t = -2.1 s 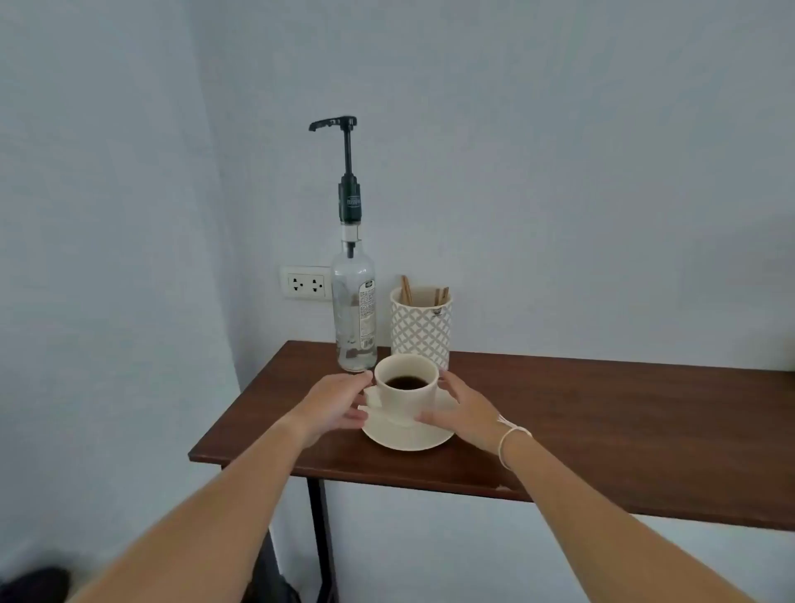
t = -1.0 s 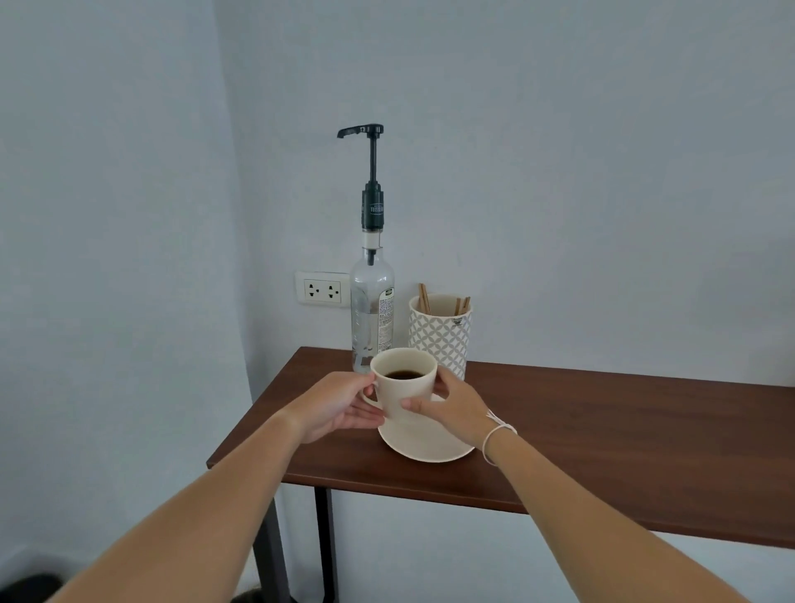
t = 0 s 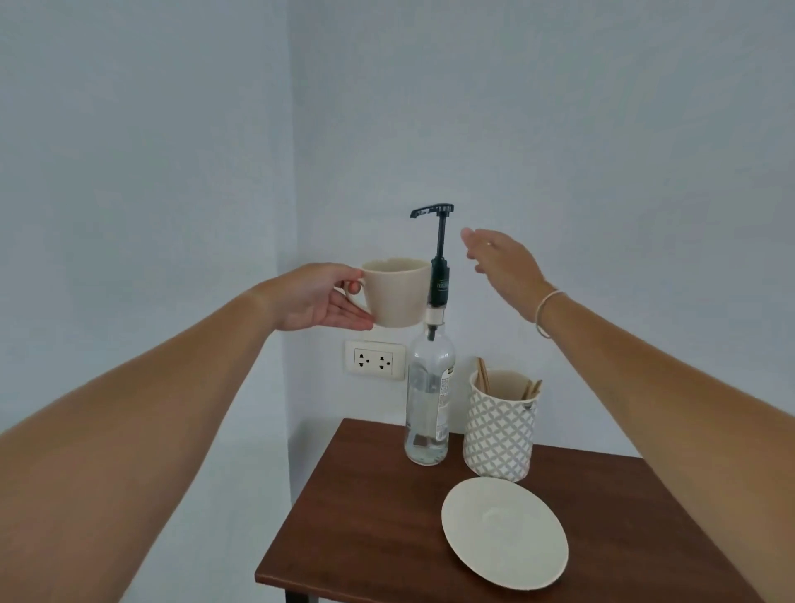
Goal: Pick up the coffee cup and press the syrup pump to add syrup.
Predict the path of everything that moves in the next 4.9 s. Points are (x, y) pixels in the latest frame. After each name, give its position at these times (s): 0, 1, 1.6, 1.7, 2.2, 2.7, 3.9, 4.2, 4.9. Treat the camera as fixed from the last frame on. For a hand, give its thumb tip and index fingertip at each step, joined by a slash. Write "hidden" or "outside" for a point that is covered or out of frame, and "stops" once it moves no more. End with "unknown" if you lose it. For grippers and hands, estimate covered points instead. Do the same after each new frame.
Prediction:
cream coffee cup: (396, 292) (392, 245) (391, 236) (390, 234) (388, 234) (386, 238) (389, 243) (389, 246) (388, 251)
left hand: (360, 272)/(350, 290) (362, 227)/(354, 241) (361, 219)/(353, 233) (360, 217)/(351, 231) (358, 217)/(349, 231) (356, 222)/(347, 236) (359, 228)/(349, 241) (358, 231)/(349, 243) (357, 234)/(349, 248)
right hand: (460, 223)/(466, 229) (418, 192)/(414, 208) (413, 196)/(412, 204) (413, 197)/(412, 204) (412, 199)/(415, 204) (414, 197)/(414, 207) (414, 205)/(414, 214) (414, 209)/(416, 216) (413, 213)/(411, 221)

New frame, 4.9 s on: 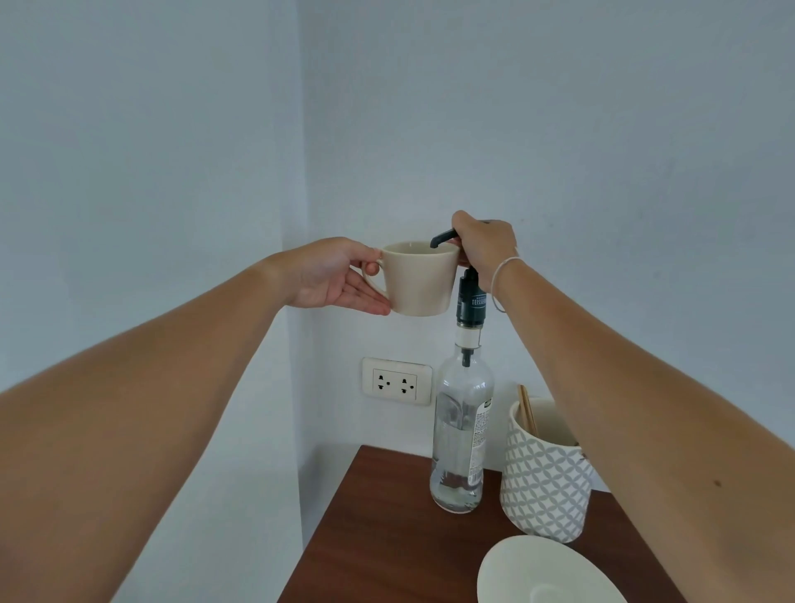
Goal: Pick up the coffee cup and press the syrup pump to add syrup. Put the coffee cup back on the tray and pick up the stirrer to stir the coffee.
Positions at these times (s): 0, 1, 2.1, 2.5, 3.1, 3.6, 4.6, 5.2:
cream coffee cup: (420, 279) (424, 266) (423, 272) (424, 273) (425, 274) (437, 272) (466, 370) (521, 487)
dark syrup pump: (472, 279) (474, 268) (473, 274) (473, 276) (474, 271) (478, 269) (471, 262) (471, 262)
left hand: (382, 258)/(370, 275) (386, 246)/(375, 265) (385, 251)/(373, 270) (386, 254)/(375, 271) (386, 257)/(375, 274) (396, 251)/(383, 269) (421, 344)/(409, 367) (473, 454)/(463, 481)
right hand: (453, 230)/(450, 240) (456, 212)/(448, 226) (455, 220)/(448, 230) (455, 225)/(457, 234) (455, 218)/(453, 232) (455, 195)/(454, 222) (493, 376)/(485, 346) (544, 505)/(539, 456)

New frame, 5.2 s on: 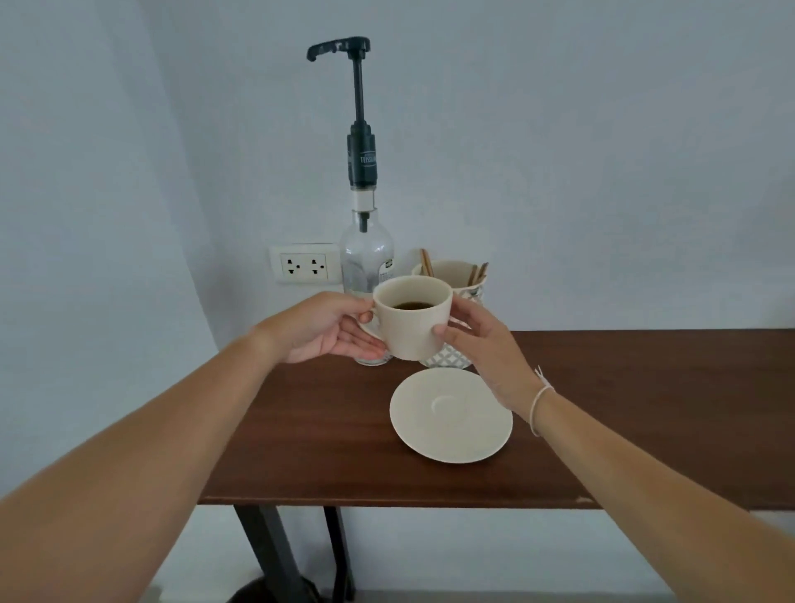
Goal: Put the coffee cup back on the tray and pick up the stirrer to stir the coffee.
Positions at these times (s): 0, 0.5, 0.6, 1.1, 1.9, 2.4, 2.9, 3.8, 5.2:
cream coffee cup: (412, 318) (448, 371) (450, 377) (454, 390) stops
wooden stirrer: hidden hidden hidden hidden (471, 279) (475, 276) (470, 235) (466, 336) (471, 341)
left hand: (374, 304)/(364, 324) (410, 356)/(401, 377) (413, 363)/(403, 383) (416, 380)/(409, 397) stops
right hand: (434, 332)/(431, 296) (468, 390)/(473, 352) (471, 396)/(476, 357) (474, 413)/(480, 371) (470, 264)/(470, 251) (473, 255)/(469, 263) (506, 156)/(496, 169) (454, 282)/(449, 293) (461, 284)/(456, 299)

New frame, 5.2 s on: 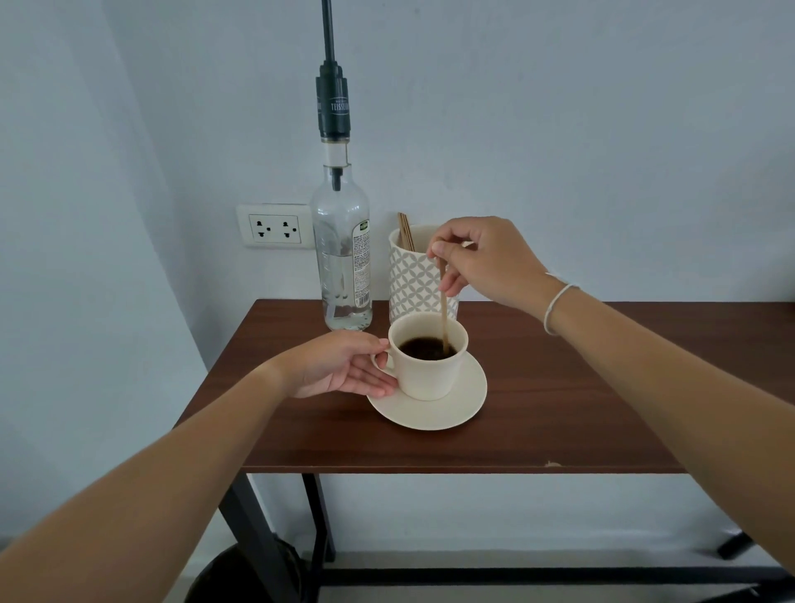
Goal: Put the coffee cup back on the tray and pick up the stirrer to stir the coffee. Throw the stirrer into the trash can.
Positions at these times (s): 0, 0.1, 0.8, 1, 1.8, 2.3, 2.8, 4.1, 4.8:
wooden stirrer: (443, 305) (438, 308) (420, 304) (444, 307) (441, 302) (443, 305) (438, 307) (451, 301) (434, 259)
left hand: (388, 345)/(383, 366) (387, 344)/(381, 366) (388, 345)/(383, 366) (387, 345)/(382, 368) (387, 347)/(382, 368) (387, 345)/(381, 368) (386, 346)/(380, 369) (384, 346)/(389, 370) (282, 294)/(295, 298)
right hand: (435, 244)/(429, 260) (431, 248)/(427, 265) (420, 243)/(413, 257) (436, 241)/(431, 260) (435, 239)/(426, 256) (438, 241)/(428, 258) (436, 239)/(425, 257) (481, 229)/(464, 239) (494, 191)/(479, 195)

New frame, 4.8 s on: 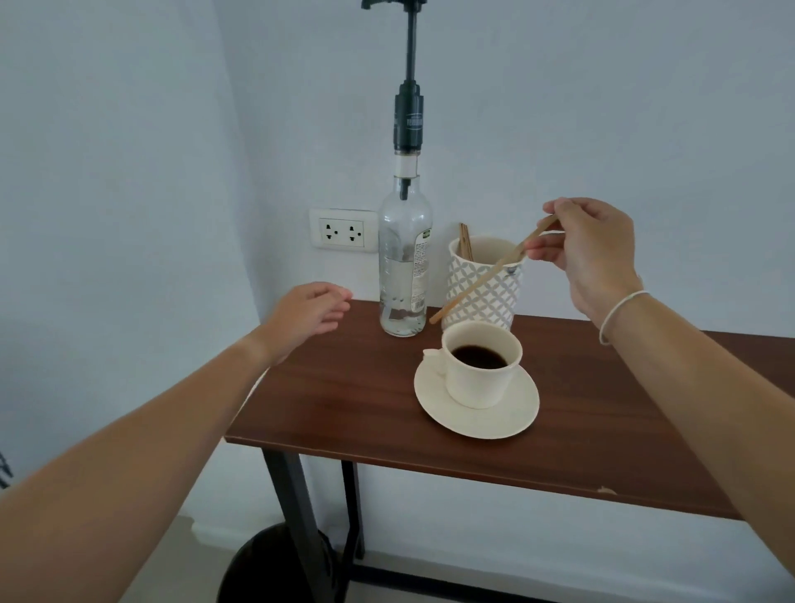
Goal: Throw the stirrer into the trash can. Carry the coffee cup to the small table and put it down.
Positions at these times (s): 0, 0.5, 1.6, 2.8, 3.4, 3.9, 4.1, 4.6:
wooden stirrer: (492, 270) (277, 274) (212, 422) hidden hidden hidden hidden hidden
left hand: (343, 293)/(355, 298) (196, 268)/(209, 251) (189, 280)/(207, 239) (195, 292)/(209, 250) (187, 284)/(206, 253) (286, 312)/(300, 281) (340, 345)/(349, 311) (420, 387)/(408, 355)
right hand: (559, 206)/(544, 210) (328, 210)/(308, 214) (232, 386)/(227, 400) (224, 420)/(223, 428) (218, 258)/(220, 264) (412, 255)/(408, 261) (513, 304)/(506, 311) (530, 390)/(537, 391)

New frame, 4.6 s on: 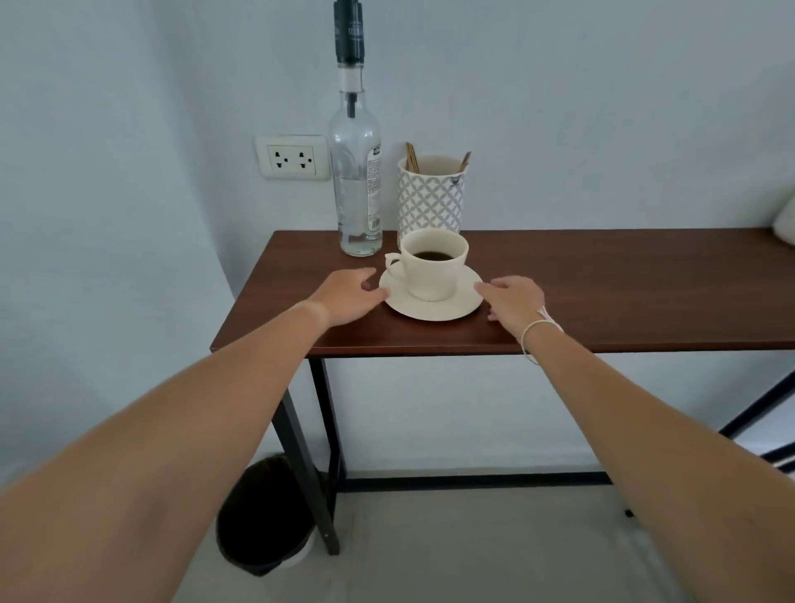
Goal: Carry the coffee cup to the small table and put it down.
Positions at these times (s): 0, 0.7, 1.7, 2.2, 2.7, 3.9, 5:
cream coffee cup: (432, 264) (434, 265) (421, 264) (313, 274) outside hidden hidden
cream saucer: (432, 295) (434, 297) (423, 299) (321, 313) outside hidden hidden
left hand: (389, 289)/(374, 267) (417, 303)/(401, 283) (399, 305)/(393, 289) (292, 326)/(288, 307) outside unknown
right hand: (480, 279)/(486, 284) (462, 297)/(472, 290) (445, 298)/(453, 289) (346, 311)/(355, 297) outside unknown

